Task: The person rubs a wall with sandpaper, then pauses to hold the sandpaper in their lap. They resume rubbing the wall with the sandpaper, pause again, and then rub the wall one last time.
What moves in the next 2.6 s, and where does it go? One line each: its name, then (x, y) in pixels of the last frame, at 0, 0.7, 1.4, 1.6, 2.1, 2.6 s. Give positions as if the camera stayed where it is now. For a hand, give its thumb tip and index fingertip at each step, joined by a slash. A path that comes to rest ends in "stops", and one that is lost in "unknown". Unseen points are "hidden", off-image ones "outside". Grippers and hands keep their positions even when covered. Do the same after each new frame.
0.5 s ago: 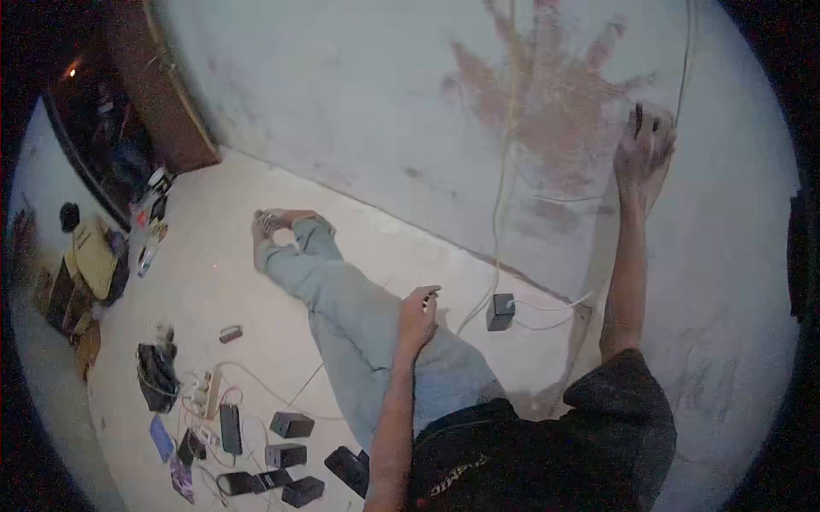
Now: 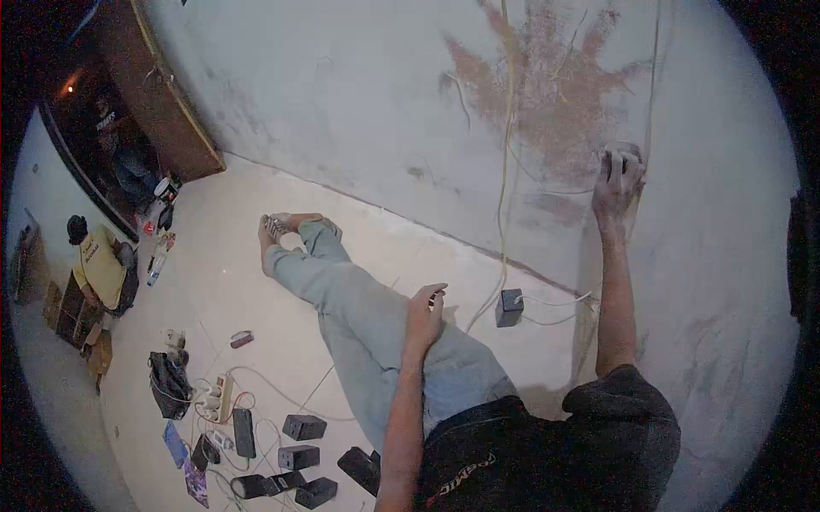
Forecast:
piece of sandpaper: (623, 156) (632, 131) (651, 79) (646, 74) (638, 86) (629, 116)
right hand: (607, 149)/(612, 141) (619, 123)/(625, 117) (633, 80)/(638, 69) (630, 75)/(636, 64) (621, 87)/(626, 78) (609, 115)/(616, 102)

